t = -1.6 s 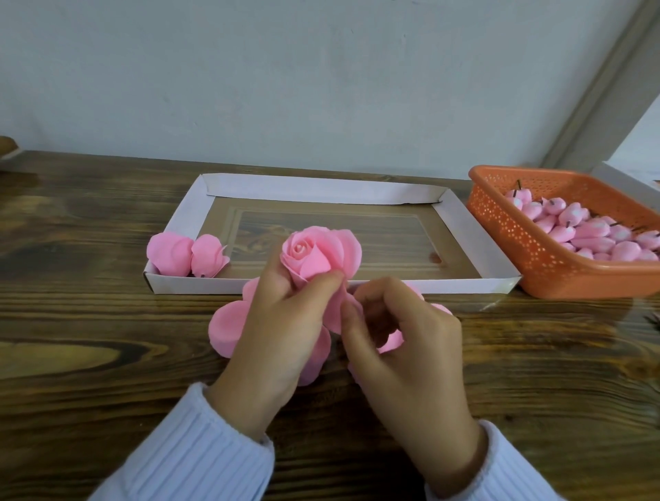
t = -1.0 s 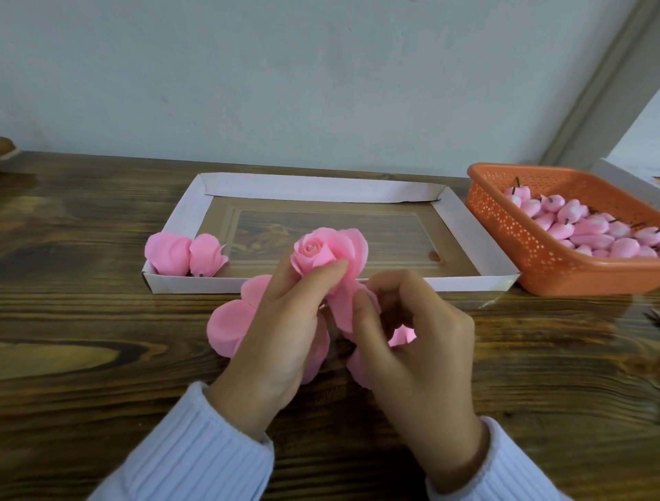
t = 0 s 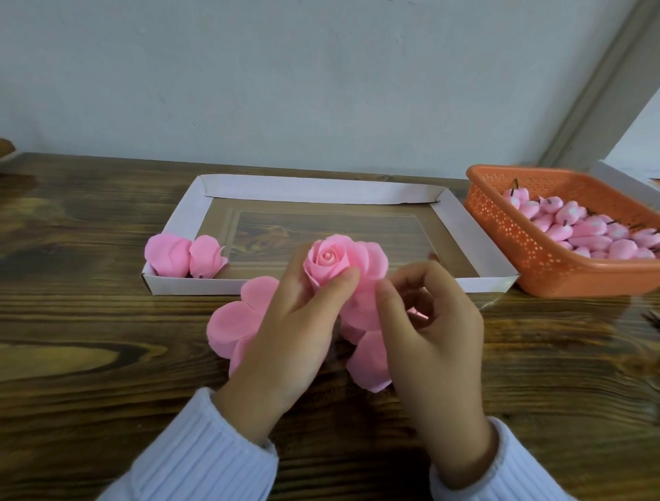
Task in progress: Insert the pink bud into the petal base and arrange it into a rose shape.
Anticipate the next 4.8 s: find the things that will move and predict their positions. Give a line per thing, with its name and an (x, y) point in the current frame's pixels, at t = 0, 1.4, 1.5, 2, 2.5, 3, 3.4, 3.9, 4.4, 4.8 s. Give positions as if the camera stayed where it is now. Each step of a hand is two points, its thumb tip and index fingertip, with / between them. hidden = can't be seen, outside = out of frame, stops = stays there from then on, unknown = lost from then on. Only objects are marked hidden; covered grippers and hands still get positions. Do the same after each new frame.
pink foam rose: (343, 269) (335, 279) (326, 274) (318, 277) (317, 293) (331, 281) (348, 299) (329, 288) (322, 284) (325, 292)
left hand: (357, 272)/(365, 250) (413, 313)/(376, 282) (386, 291)/(375, 274) (330, 225)/(351, 255) (316, 224)/(338, 281) (409, 301)/(390, 284) (371, 302)/(375, 269) (390, 291)/(375, 283) (394, 289)/(391, 268) (391, 291)/(396, 283)
right hand: (376, 283)/(377, 294) (373, 284)/(349, 286) (368, 286)/(343, 285) (340, 299)/(341, 327) (343, 290)/(312, 287) (337, 284)/(313, 306) (346, 304)/(333, 260) (380, 258)/(305, 276) (337, 289)/(304, 312) (337, 288)/(296, 289)

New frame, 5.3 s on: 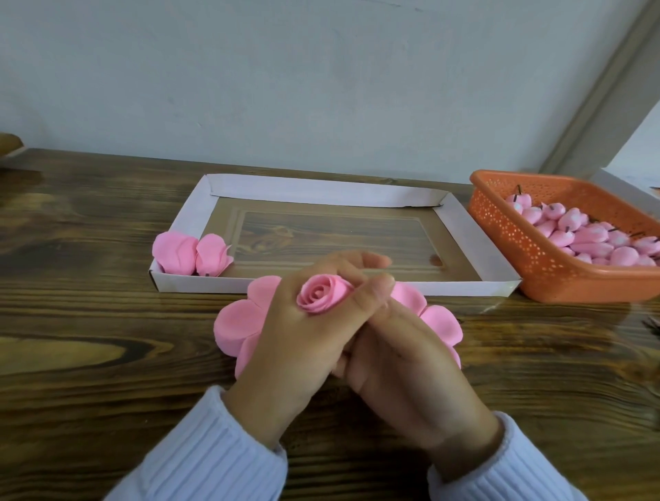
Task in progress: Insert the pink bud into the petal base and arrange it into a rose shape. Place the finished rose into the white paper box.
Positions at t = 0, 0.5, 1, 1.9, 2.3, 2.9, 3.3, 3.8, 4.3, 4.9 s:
pink foam rose: (324, 293) (330, 289) (316, 291) (351, 270) (316, 256) (253, 252) (239, 260) (241, 260) (247, 256) (247, 256)
left hand: (397, 282)/(395, 281) (391, 293)/(380, 295) (389, 293)/(372, 304) (386, 292)/(350, 260) (352, 247)/(319, 256) (271, 236)/(254, 227) (243, 239)/(231, 251) (265, 238)/(240, 250) (235, 138)/(251, 145) (328, 279)/(340, 282)
right hand: (340, 293)/(302, 289) (348, 296)/(308, 270) (339, 310)/(307, 286) (362, 286)/(308, 279) (371, 290)/(311, 271) (356, 297)/(310, 287) (336, 330)/(314, 302) (337, 327)/(315, 300) (344, 320)/(322, 293) (519, 189)/(512, 178)

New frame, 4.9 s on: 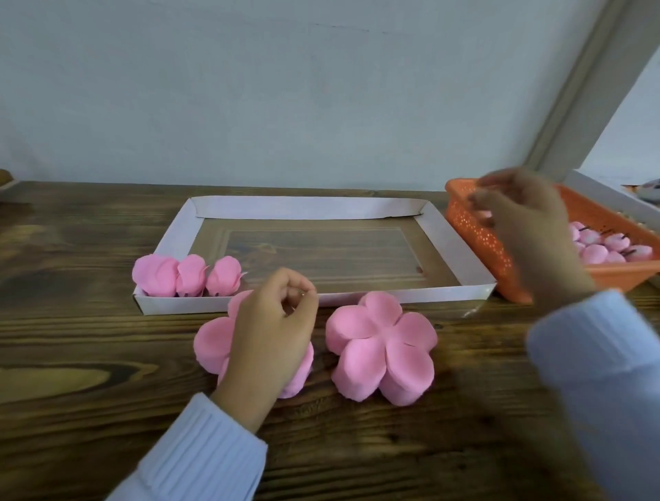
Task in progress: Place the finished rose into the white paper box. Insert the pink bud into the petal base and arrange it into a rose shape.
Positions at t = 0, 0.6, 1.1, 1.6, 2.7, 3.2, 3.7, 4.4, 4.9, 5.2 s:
pink foam bud with stem: hidden hidden hidden (539, 185) (395, 282) (390, 281) (380, 291) (366, 297) (350, 312) (330, 298)
pink five-petal foam base: (384, 336) (384, 336) (384, 336) (384, 327) (346, 326) (349, 322) (340, 311) (353, 315) (352, 321) (347, 321)
left hand: (306, 293)/(316, 294) (342, 312)/(334, 312) (345, 320)/(340, 321) (348, 307)/(348, 299) (328, 281)/(358, 280) (352, 311)/(361, 303) (346, 314)/(367, 292) (357, 328)/(376, 279) (368, 339)/(381, 304) (351, 306)/(364, 301)
right hand: (482, 197)/(474, 186) (543, 256)/(550, 260) (531, 250)/(536, 235) (521, 186)/(508, 200) (401, 282)/(379, 276) (390, 279)/(376, 271) (366, 302)/(375, 276) (354, 314)/(360, 286) (335, 318)/(336, 297) (355, 314)/(344, 283)

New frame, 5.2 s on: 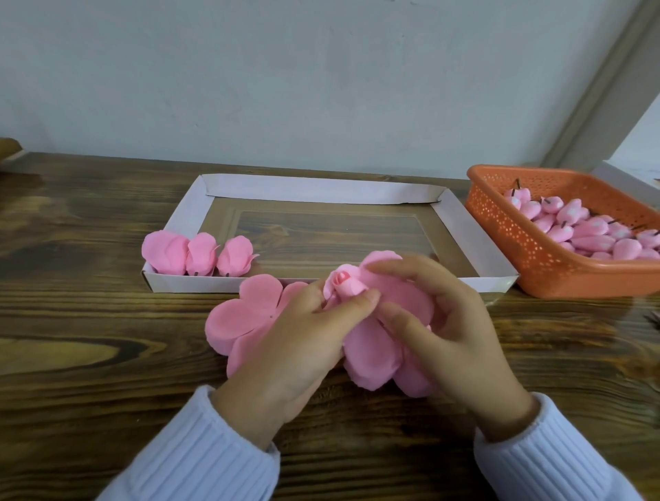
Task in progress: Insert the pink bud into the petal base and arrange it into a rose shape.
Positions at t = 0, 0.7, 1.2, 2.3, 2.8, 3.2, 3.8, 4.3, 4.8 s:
pink foam bud with stem: (348, 284) (358, 299) (346, 290) (360, 294) (357, 295) (352, 294) (369, 316) (361, 306) (333, 285)
pink five-petal foam base: (375, 308) (380, 309) (378, 318) (386, 314) (380, 312) (377, 310) (383, 316) (374, 312) (352, 288)
left hand: (370, 293)/(383, 289) (387, 304)/(395, 300) (379, 289)/(394, 293) (381, 332)/(398, 298) (385, 325)/(396, 320) (384, 324)/(380, 323) (397, 349)/(405, 319) (408, 348)/(413, 300) (378, 303)/(382, 270)
right hand: (376, 301)/(365, 268) (381, 290)/(400, 263) (401, 278)/(400, 249) (372, 302)/(384, 278) (385, 287)/(399, 245) (381, 294)/(385, 288) (380, 290)/(399, 283) (384, 295)/(383, 276) (389, 283)/(377, 281)

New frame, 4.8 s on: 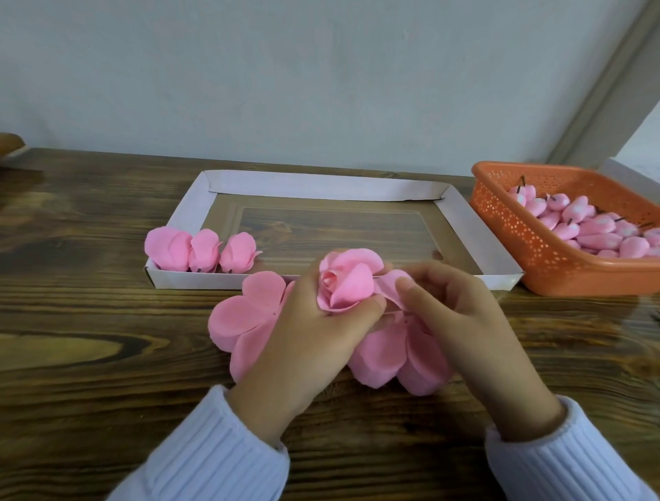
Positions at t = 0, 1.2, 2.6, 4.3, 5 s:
pink foam bud with stem: (336, 282) (367, 322) (390, 307) (383, 294) (377, 318)
pink five-petal foam base: (356, 285) (385, 306) (398, 318) (389, 307) (384, 320)
left hand: (382, 301)/(386, 267) (414, 341)/(396, 329) (438, 322)/(449, 329) (423, 373)/(432, 308) (417, 357)/(425, 294)
right hand: (393, 281)/(381, 278) (386, 291)/(413, 252) (406, 311)/(423, 340) (400, 294)/(380, 257) unknown

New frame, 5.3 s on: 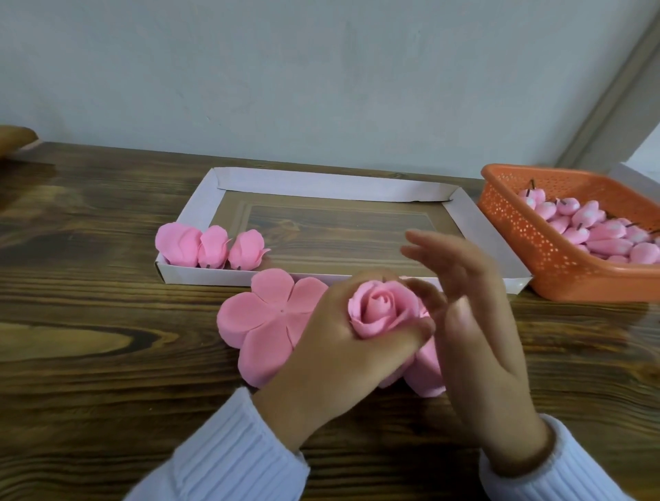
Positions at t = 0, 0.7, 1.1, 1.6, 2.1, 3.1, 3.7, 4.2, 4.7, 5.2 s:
pink foam bud with stem: (378, 307) (347, 287) (340, 294) (319, 275) (323, 309) (321, 278) (327, 288) (235, 267) stops
pink five-petal foam base: (384, 311) (356, 291) (345, 297) (325, 281) (326, 311) (326, 282) (330, 290) (235, 267) stops
left hand: (437, 330)/(446, 332) (414, 294)/(428, 269) (416, 290)/(419, 309) (388, 263)/(387, 260) (303, 227)/(326, 244) (381, 254)/(392, 294) (400, 269)/(415, 293) (215, 216)/(216, 247) stops
right hand: (433, 292)/(406, 248) (379, 295)/(341, 298) (377, 306)/(331, 294) (361, 301)/(345, 334) (340, 319)/(344, 299) (346, 299)/(318, 286) (357, 285)/(322, 310) (329, 284)/(318, 282) (308, 284)/(312, 278) (310, 283)/(307, 272)

